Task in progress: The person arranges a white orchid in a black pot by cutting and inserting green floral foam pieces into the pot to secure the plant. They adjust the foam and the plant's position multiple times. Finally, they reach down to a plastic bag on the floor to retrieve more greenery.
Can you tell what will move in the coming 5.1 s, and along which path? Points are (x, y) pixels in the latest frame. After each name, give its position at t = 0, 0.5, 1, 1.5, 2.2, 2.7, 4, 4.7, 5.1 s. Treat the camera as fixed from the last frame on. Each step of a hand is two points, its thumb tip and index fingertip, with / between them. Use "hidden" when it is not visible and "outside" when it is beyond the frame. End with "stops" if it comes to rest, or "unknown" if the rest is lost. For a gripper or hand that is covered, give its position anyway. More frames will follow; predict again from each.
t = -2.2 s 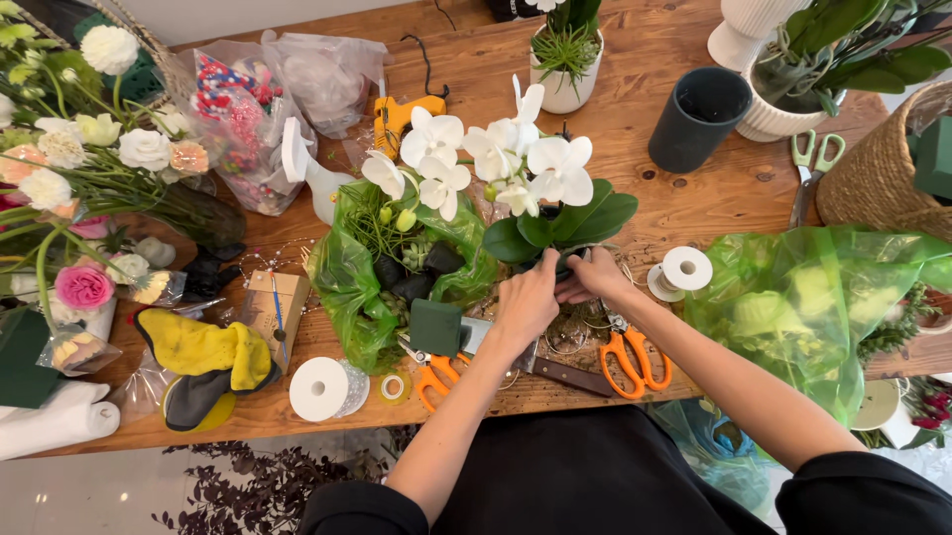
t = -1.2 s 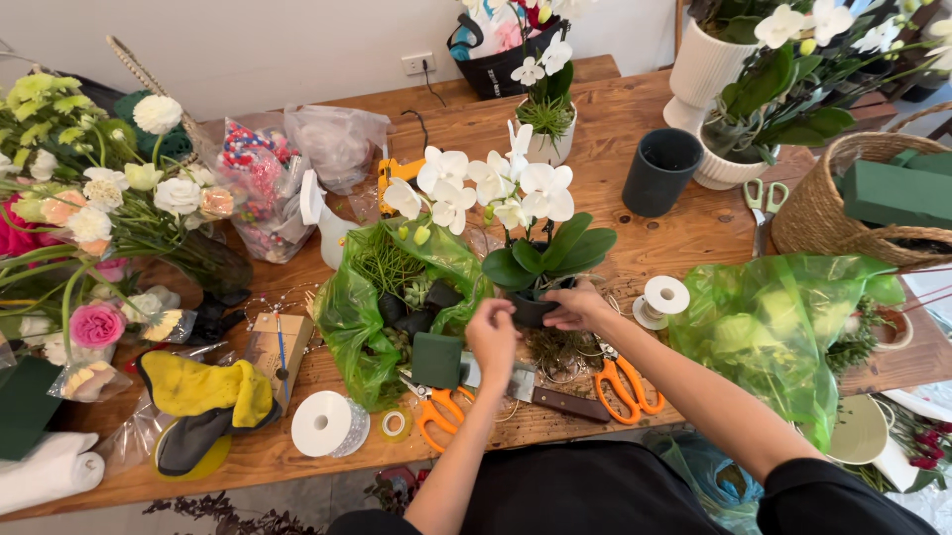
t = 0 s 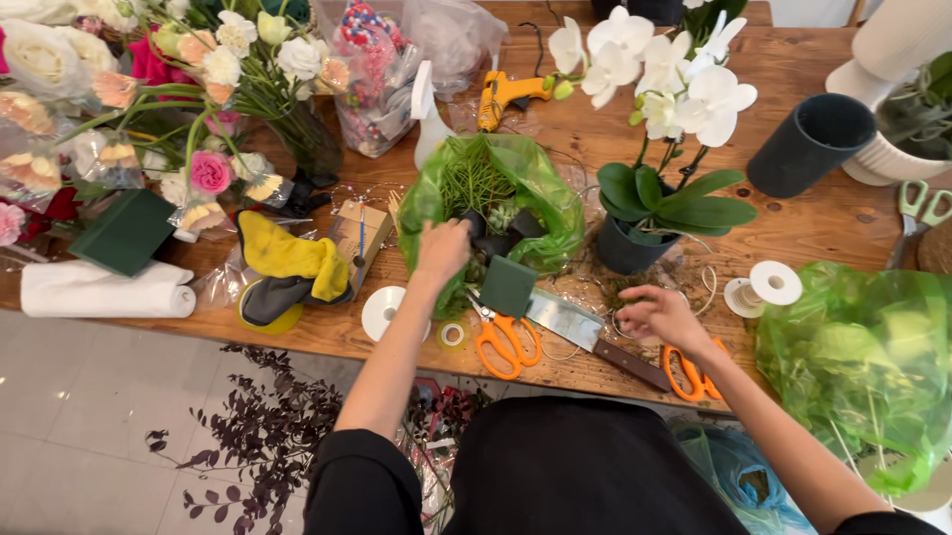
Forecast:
small spiky green plant: hidden hidden hidden hidden (484, 210) (652, 237) (657, 241) (656, 249) (504, 233)
green plastic bag of small potted plants: (491, 215) (480, 218) (479, 212) (466, 223) stops
left hand: (468, 248)/(473, 239) (435, 213)/(438, 208) (441, 215)/(440, 218) (446, 190)/(441, 188) (542, 236)/(541, 218) (648, 261)/(642, 265) (656, 273)/(646, 261) (660, 278)/(655, 266) (547, 253)/(540, 240)
right hand: (627, 314)/(623, 300) (613, 346)/(613, 335) (620, 346)/(615, 344) (630, 333)/(624, 337) (640, 380)/(644, 367) (636, 383)/(641, 374) (637, 387)/(639, 385) (630, 381)/(636, 383) (629, 377)/(633, 380)

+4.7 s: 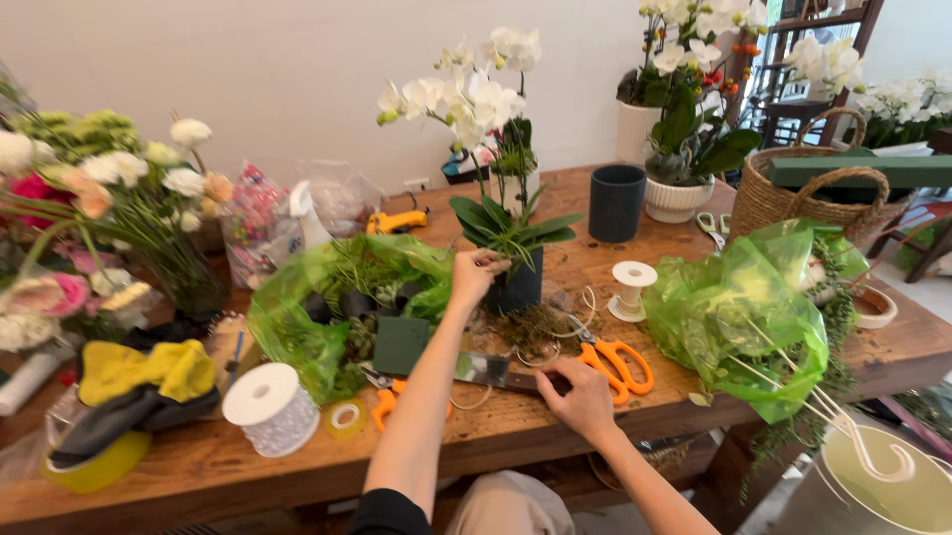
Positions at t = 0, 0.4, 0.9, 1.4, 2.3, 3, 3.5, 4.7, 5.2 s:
small spiky green plant: (510, 245) (369, 261) (358, 275) stops
left hand: (519, 258)/(511, 250) (412, 262)/(405, 256) (467, 276)/(464, 256) (511, 277)/(506, 263) (442, 162)/(496, 190) (449, 166)/(501, 193) (487, 177)/(501, 197) (512, 193)/(509, 216) (516, 196)/(510, 223)
right hand: (534, 377)/(541, 380) (533, 376)/(540, 381) (538, 375)/(539, 378) (527, 359)/(530, 362) (506, 268)/(516, 258) (509, 270)/(518, 263) (513, 274)/(516, 258) stops

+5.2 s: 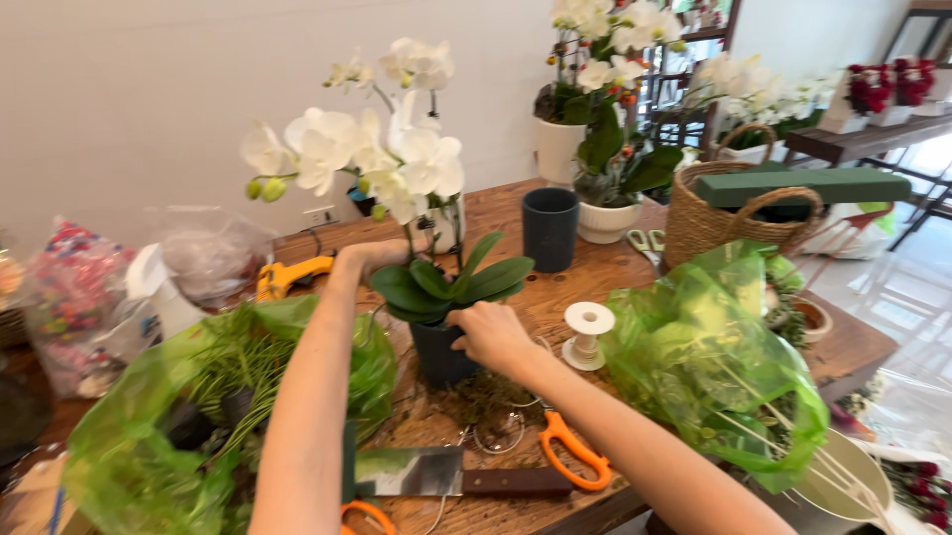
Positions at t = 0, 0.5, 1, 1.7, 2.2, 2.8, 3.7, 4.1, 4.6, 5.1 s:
left hand: (447, 246)/(442, 277) (412, 221)/(425, 246) (374, 328)/(363, 292) (426, 298)/(389, 266) (423, 289)/(395, 265) (422, 249)/(407, 240) (418, 251)/(409, 246) (411, 352)/(411, 338) (742, 414)/(756, 399) (614, 403)/(637, 376)
right hand: (458, 349)/(454, 330) (456, 348)/(453, 330) (476, 358)/(468, 328) (456, 354)/(451, 324) (449, 354)/(448, 324) (452, 349)/(453, 324) (450, 354)/(452, 330) (540, 367)/(537, 365) (805, 332)/(796, 320) (781, 360)/(769, 350)

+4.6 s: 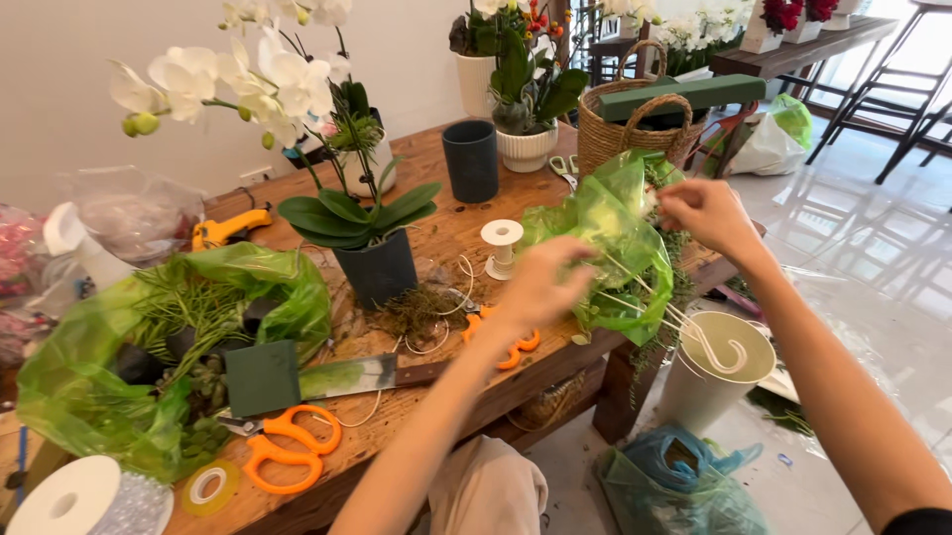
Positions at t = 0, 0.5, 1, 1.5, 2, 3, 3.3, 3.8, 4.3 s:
brownish moss clump: (412, 312) (412, 312) (405, 304) (368, 299) (301, 290) (371, 238) (374, 242) stops
green plastic bag of trailing foliage: (610, 241) (589, 253) stops
left hand: (595, 276)/(606, 263) (507, 289)/(526, 265) (376, 307)/(382, 301) (377, 302)/(372, 288) (299, 291)/(284, 275) (342, 251)/(353, 236) (346, 260)/(361, 245) (348, 268)/(361, 247) (360, 270)/(372, 255)
right hand: (653, 209)/(648, 202) (627, 231)/(621, 226) (431, 308)/(425, 298) (399, 317)/(376, 299) (352, 266)/(352, 253) (380, 239)/(373, 240) (387, 241)/(379, 240) (385, 252)/(367, 240) (398, 259)/(377, 248)

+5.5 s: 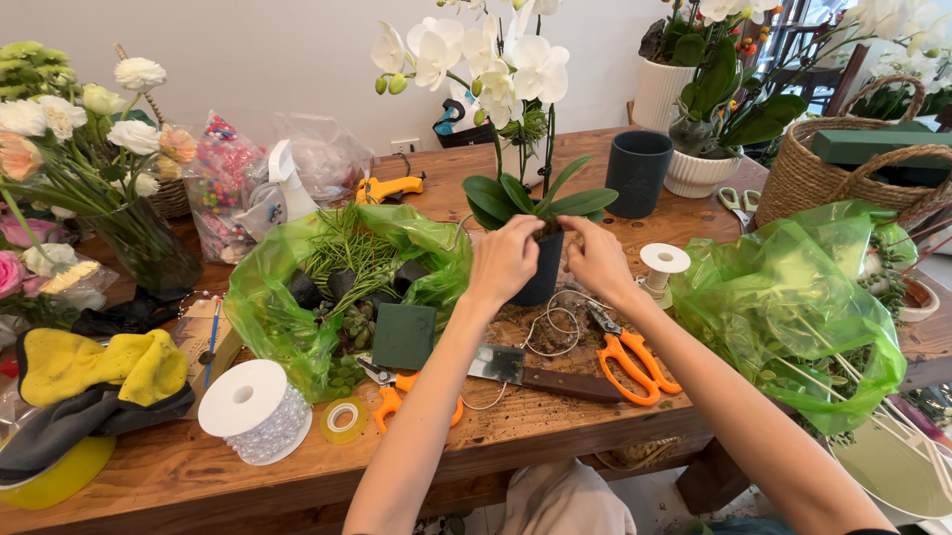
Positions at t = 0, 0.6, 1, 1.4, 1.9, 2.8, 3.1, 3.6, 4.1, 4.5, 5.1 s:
brownish moss clump: (546, 229) (546, 227) (548, 228) (531, 233) (519, 241) (521, 237) (521, 236) (530, 237) (539, 239) hidden hidden
left hand: (531, 244)/(548, 232) (545, 239)/(558, 238) (548, 237)/(556, 237) (498, 255)/(512, 248) (511, 262)/(501, 251) (495, 239)/(500, 237) (505, 227)/(503, 221) (532, 256)/(535, 248) outside outside outside
right hand: (574, 248)/(560, 223) (584, 254)/(568, 227) (586, 254)/(568, 226) (566, 267)/(554, 233) (552, 269)/(531, 246) (533, 264)/(522, 230) (539, 270)/(534, 235) (676, 361)/(671, 346) outside outside outside

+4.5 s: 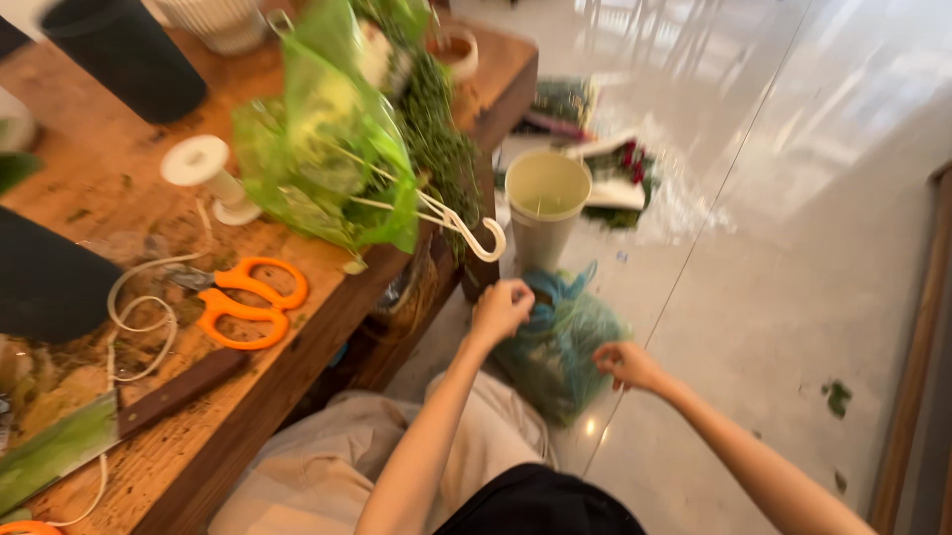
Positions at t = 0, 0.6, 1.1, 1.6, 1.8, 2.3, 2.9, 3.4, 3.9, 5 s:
blue plastic bag: (558, 345) (583, 288) (560, 307) (562, 305) (561, 306) (564, 304) (560, 305) stops
olive green moss tuft: hidden hidden hidden hidden hidden (543, 278) (543, 278) (541, 283) (538, 287) (522, 284)
left hand: (537, 300)/(536, 305) (551, 282)/(554, 283) (539, 295)/(548, 291) (542, 303)/(546, 296) (540, 304)/(544, 296) (551, 310)/(542, 295) (527, 307)/(527, 300) (546, 311)/(541, 286) (530, 302)/(533, 299) (514, 298)/(510, 289)
right hand: (597, 368)/(589, 360) (580, 295)/(566, 288) (538, 326)/(538, 325) (546, 291)/(550, 312) (543, 292)/(550, 307) (536, 301)/(549, 312) (551, 297)/(542, 297) (534, 291)/(534, 296) (539, 292)/(544, 306) (531, 296)/(535, 299)

